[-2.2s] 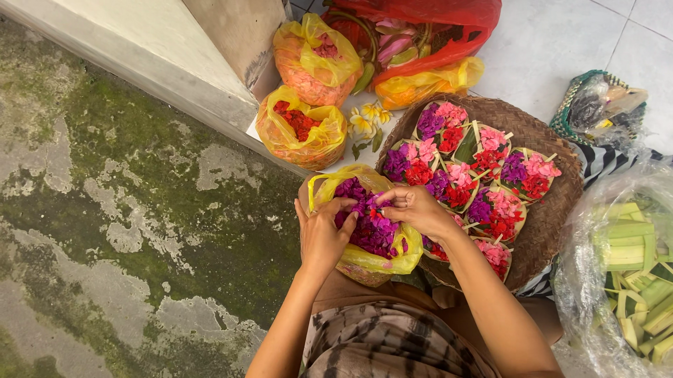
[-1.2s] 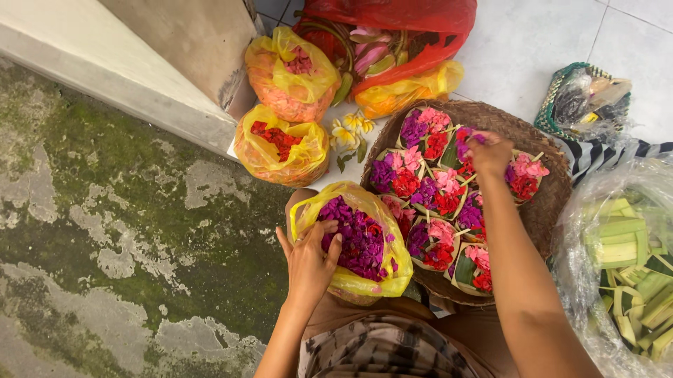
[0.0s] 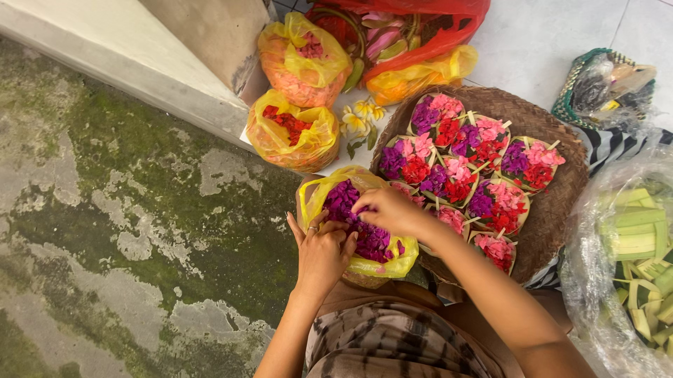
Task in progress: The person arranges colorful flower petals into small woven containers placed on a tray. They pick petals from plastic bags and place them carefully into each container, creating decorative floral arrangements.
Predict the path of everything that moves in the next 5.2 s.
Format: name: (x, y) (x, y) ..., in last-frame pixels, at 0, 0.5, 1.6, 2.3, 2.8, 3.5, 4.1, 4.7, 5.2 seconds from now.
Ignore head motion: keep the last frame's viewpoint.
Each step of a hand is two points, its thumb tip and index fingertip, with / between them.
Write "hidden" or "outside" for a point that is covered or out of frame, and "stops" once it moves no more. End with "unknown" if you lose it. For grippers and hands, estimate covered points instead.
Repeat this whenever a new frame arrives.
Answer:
bunch of purple petals: hidden (356, 215) (475, 253) (473, 255) (470, 252) (479, 256) stops
left hand: (354, 235)/(346, 242) (347, 232)/(340, 236) (356, 230)/(353, 218) (358, 230)/(355, 217) (357, 231)/(352, 219) (353, 232)/(348, 220) (357, 231)/(352, 219) stops
right hand: (359, 219)/(352, 209) (366, 216)/(360, 204) (476, 257)/(480, 244) (473, 238)/(473, 230) (465, 240)/(467, 230) (496, 191)/(493, 184) (507, 189)/(507, 185) (493, 217)/(497, 209) (501, 210)/(506, 204)

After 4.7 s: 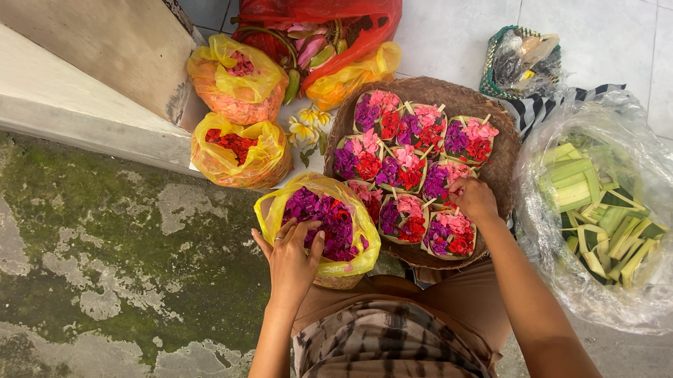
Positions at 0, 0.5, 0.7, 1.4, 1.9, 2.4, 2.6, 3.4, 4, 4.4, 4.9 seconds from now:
right hand: (451, 199)/(453, 191) (456, 191)/(460, 184) (452, 169)/(449, 163) (433, 141)/(447, 134) (435, 137)/(439, 133) (445, 129)/(446, 126) (431, 144)/(431, 139) (431, 124)/(424, 115) (417, 122)/(412, 118) (410, 122)/(407, 117) (417, 129)/(416, 126)

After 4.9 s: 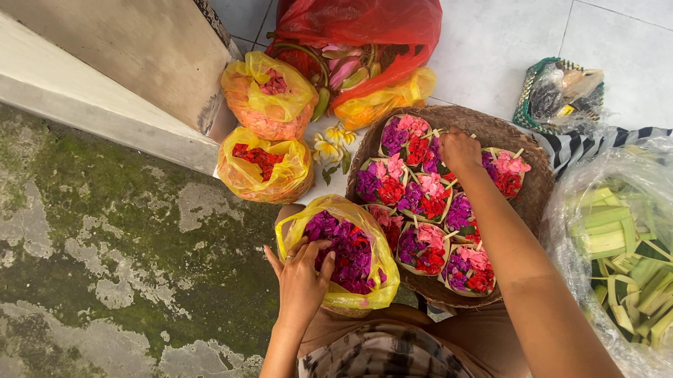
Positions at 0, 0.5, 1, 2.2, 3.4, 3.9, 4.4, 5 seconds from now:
yellow plastic bag of purple petals: (339, 254) (336, 252) (341, 254) (519, 65) (489, 77) stops
left hand: (331, 255)/(326, 244) (331, 253)/(328, 244) (298, 244)/(273, 224) (502, 33)/(494, 38) (377, 124)/(370, 103) (378, 133)/(376, 120) (384, 136)/(380, 116) (379, 125)/(373, 103)
right hand: (444, 149)/(443, 146) (428, 141)/(427, 136) (382, 249)/(389, 219) (614, 44)/(603, 32) (398, 121)/(398, 117) (406, 107)/(403, 105) (397, 106)/(402, 102) (405, 94)/(407, 91)

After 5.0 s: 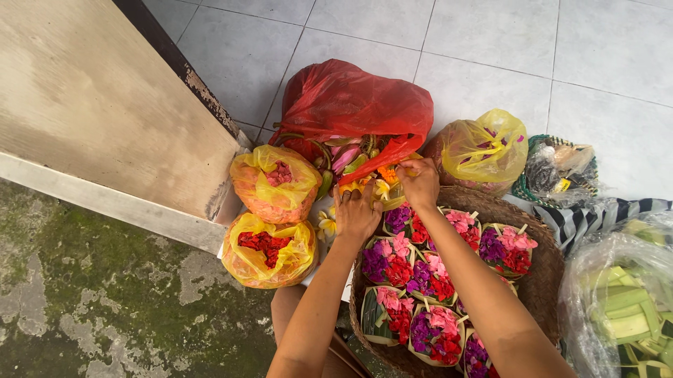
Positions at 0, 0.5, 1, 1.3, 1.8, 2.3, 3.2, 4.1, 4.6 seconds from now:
orange marigold flower: (388, 173) (409, 185) (421, 302) (418, 325) (415, 320) (382, 307) (401, 303) (432, 326) (417, 309)
tuft of orange marigold petals: hidden hidden hidden hidden hidden (440, 298) (425, 298) (433, 301) (433, 301)
left hand: (375, 201)/(369, 178) (386, 211)/(379, 196) (426, 307)/(416, 292) (422, 335)/(412, 312) (414, 325)/(415, 320) (377, 307)/(379, 304) (406, 311)/(401, 296) (435, 332)/(427, 332) (418, 312)/(413, 306)
right hand: (400, 169)/(401, 166) (431, 188)/(429, 182) (441, 315)/(436, 296) (435, 336)/(433, 315) (431, 328)/(426, 321) (444, 295)/(438, 293) (425, 299)/(422, 284) (459, 318)/(455, 315) (464, 315)/(460, 303)

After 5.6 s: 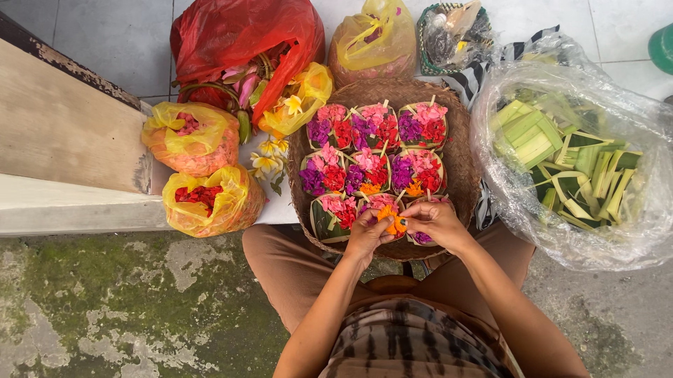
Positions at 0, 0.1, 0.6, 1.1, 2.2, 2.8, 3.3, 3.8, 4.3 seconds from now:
orange marigold flower: (391, 219) (393, 223) (369, 213) (384, 214) (381, 229) (349, 218) (362, 212) (356, 215) (326, 205)
tuft of orange marigold petals: hidden hidden (449, 225) (434, 234) hidden (441, 236) stops
tuft of orange marigold petals: hidden hidden hidden hidden (401, 229) (380, 234) stops
left hand: (391, 217)/(388, 216) (392, 222)/(389, 220) (372, 213)/(371, 209) (385, 212)/(382, 212) (375, 225)/(376, 224) (346, 214)/(345, 212) (353, 214)/(356, 214) (350, 214)/(351, 214) (318, 201)/(317, 199)
right hand: (407, 222)/(402, 216) (414, 223)/(408, 220) (454, 220)/(451, 217) (439, 234)/(437, 231) (406, 220)/(405, 221) (380, 239)/(379, 227) (366, 223)/(365, 205) (360, 225)/(356, 211) (338, 202)/(332, 195)

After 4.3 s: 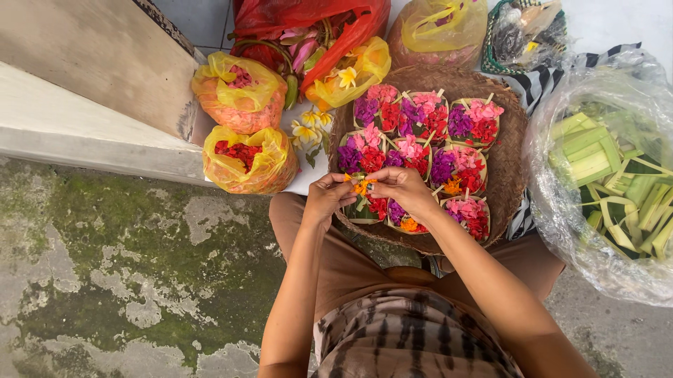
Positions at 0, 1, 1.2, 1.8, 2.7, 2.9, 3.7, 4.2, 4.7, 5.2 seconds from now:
orange marigold flower: (360, 187) (338, 210) (328, 207) (361, 193) hidden hidden hidden hidden hidden hidden
bunch of purple petals: hidden hidden hidden hidden hidden hidden hidden (444, 35) (458, 44) (359, 201)
tuft of orange marigold petals: hidden (381, 215) (374, 211) (366, 217) stops
left hand: (352, 181)/(350, 180) (334, 205)/(329, 209) (325, 203)/(321, 205) (362, 188)/(360, 188) (338, 180)/(340, 175) (347, 179)/(349, 175) (363, 181)/(366, 176) (363, 176)/(366, 173) (331, 186)/(332, 178) (347, 209)/(346, 199)
right hand: (374, 186)/(368, 178) (386, 209)/(385, 209) (370, 218)/(372, 214) (371, 187)/(364, 181) (368, 170)/(372, 166) (373, 168)/(374, 165) (431, 48)/(432, 44) (443, 43)/(449, 37) (465, 41)/(460, 35) (363, 208)/(353, 193)

